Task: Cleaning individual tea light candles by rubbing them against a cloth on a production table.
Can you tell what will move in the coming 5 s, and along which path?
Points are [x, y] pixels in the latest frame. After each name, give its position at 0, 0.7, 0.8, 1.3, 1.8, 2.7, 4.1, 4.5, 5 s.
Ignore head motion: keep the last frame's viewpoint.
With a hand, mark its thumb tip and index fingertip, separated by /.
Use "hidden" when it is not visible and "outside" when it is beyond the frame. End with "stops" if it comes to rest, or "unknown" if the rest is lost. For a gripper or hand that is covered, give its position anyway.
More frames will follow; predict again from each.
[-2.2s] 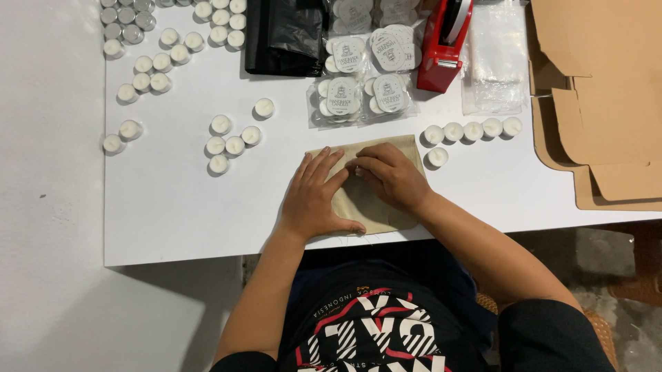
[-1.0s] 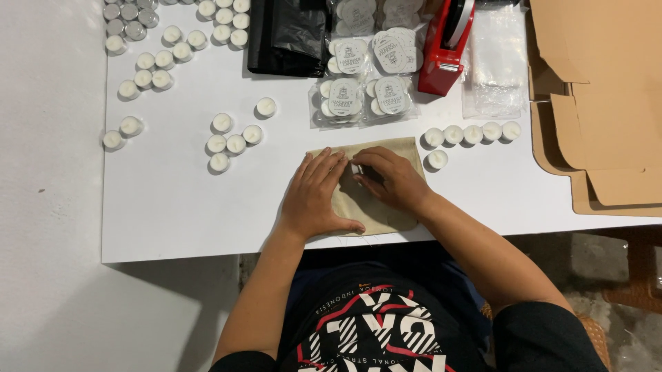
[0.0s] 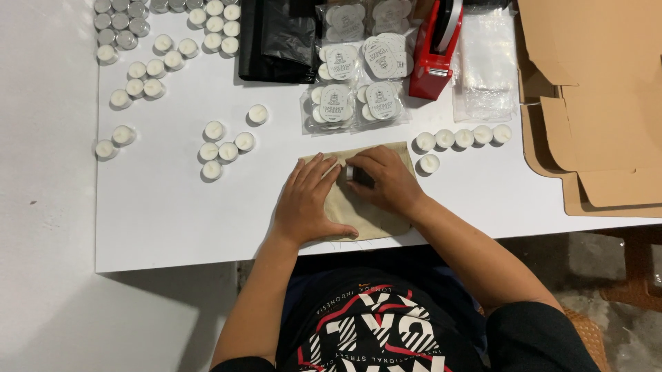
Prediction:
right hand: [350, 184]/[350, 163] [345, 194]/[348, 179] [345, 192]/[346, 178] [344, 196]/[344, 176] [347, 184]/[347, 163] [349, 181]/[343, 158] [343, 187]/[343, 162] [350, 180]/[343, 164] [341, 189]/[345, 173]

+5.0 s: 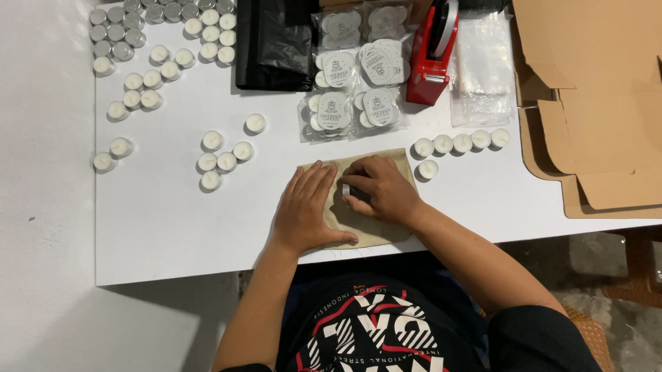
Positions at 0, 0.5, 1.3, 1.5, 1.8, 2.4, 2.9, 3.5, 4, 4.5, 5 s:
white tea light candle: [346, 190] [346, 194] [349, 181] [347, 178] [348, 182] [347, 185] [347, 190] [347, 186] [344, 177] stops
right hand: [341, 199]/[345, 182] [342, 205]/[345, 185] [349, 188]/[346, 171] [342, 191]/[343, 168] [345, 189]/[345, 174] [345, 193]/[345, 175] [343, 197]/[346, 182] [341, 194]/[345, 176] [345, 190]/[341, 165] [347, 181]/[344, 172] [345, 187]/[341, 171]

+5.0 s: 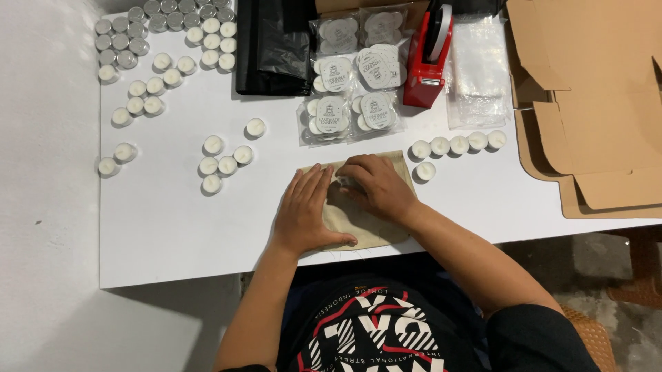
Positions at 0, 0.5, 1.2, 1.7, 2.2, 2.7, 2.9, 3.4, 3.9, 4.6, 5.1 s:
white tea light candle: [343, 182] [343, 187] [343, 188] [343, 191] [343, 183] [342, 185] [344, 194] [342, 191] [341, 187] [344, 201] [345, 195]
right hand: [343, 190]/[340, 173] [341, 191]/[345, 181] [339, 197]/[342, 181] [338, 200]/[342, 184] [341, 195]/[339, 173] [337, 194]/[338, 174] [338, 205]/[343, 188] [336, 200]/[340, 184] [340, 197]/[341, 175] [339, 212]/[344, 194] [340, 203]/[341, 185]

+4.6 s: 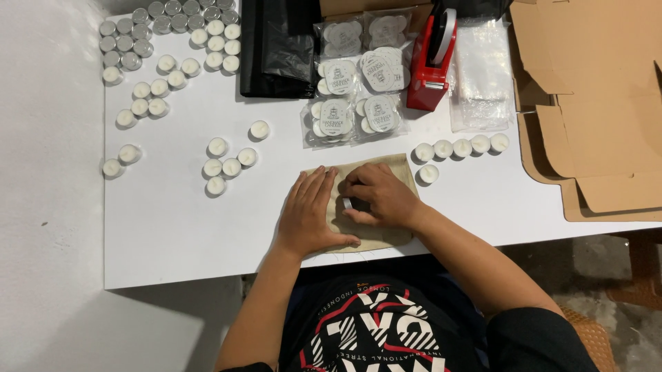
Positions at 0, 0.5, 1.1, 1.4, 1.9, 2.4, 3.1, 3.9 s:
white tea light candle: [348, 204] [348, 197] [349, 196] [349, 195] [346, 195] [348, 207] [453, 169] [447, 170]
left hand: [360, 243]/[334, 169] [361, 243]/[334, 169] [360, 242]/[335, 169] [361, 243]/[334, 169] [360, 241]/[335, 168] [360, 242]/[335, 169] [362, 242]/[336, 171] [358, 227]/[337, 174]
right hand: [343, 214]/[347, 196] [344, 205]/[344, 187] [344, 204]/[348, 190] [350, 192]/[348, 186] [344, 201]/[344, 188] [344, 217]/[348, 199] [448, 177]/[460, 160] [366, 218]/[367, 200]

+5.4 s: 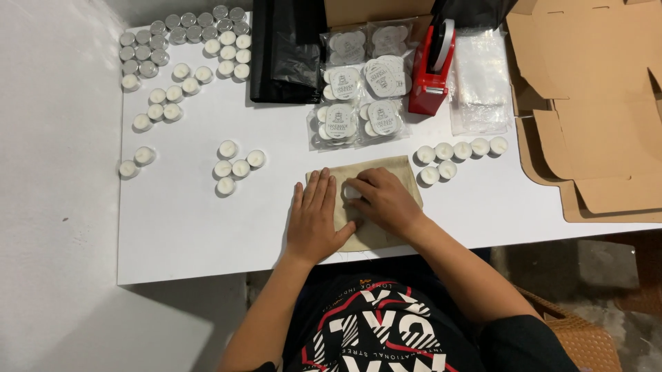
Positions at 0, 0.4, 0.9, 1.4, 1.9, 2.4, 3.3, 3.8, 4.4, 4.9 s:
white tea light candle: [353, 192] [355, 183] [350, 196] [364, 206] [364, 205] [367, 202] [359, 193] [359, 193] [357, 191] [358, 185]
right hand: [351, 199]/[347, 181] [353, 193]/[351, 176] [350, 206]/[346, 188] [363, 217]/[359, 199] [363, 214]/[359, 198] [367, 213]/[363, 195] [355, 203]/[352, 186] [354, 203]/[353, 188] [352, 201]/[352, 185] [356, 196]/[353, 178]

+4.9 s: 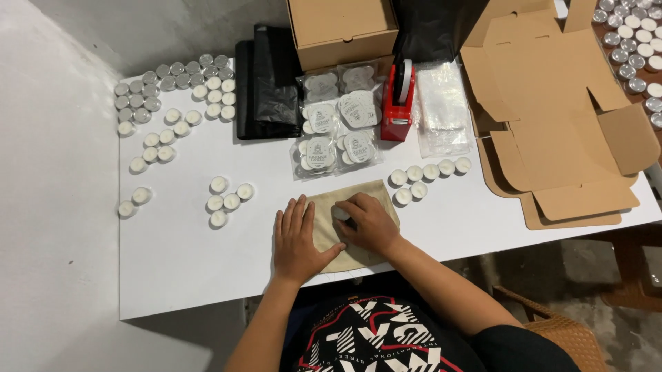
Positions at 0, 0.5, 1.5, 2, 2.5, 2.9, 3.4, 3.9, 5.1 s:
white tea light candle: [340, 212] [345, 203] [340, 223] [349, 231] [360, 213] [357, 216] [360, 199] [347, 193] [363, 208]
left hand: [346, 246]/[313, 204] [348, 247]/[315, 204] [341, 249]/[328, 207] [345, 250]/[326, 207] [347, 248]/[328, 206] [347, 248]/[327, 206] [346, 249]/[326, 207] [347, 250]/[326, 206] [347, 251]/[318, 203]
right hand: [340, 221]/[336, 205] [347, 212]/[341, 197] [343, 233]/[337, 220] [353, 240]/[346, 226] [362, 219]/[357, 207] [360, 222]/[355, 211] [363, 208]/[361, 197] [349, 200]/[345, 188] [368, 215]/[362, 204]

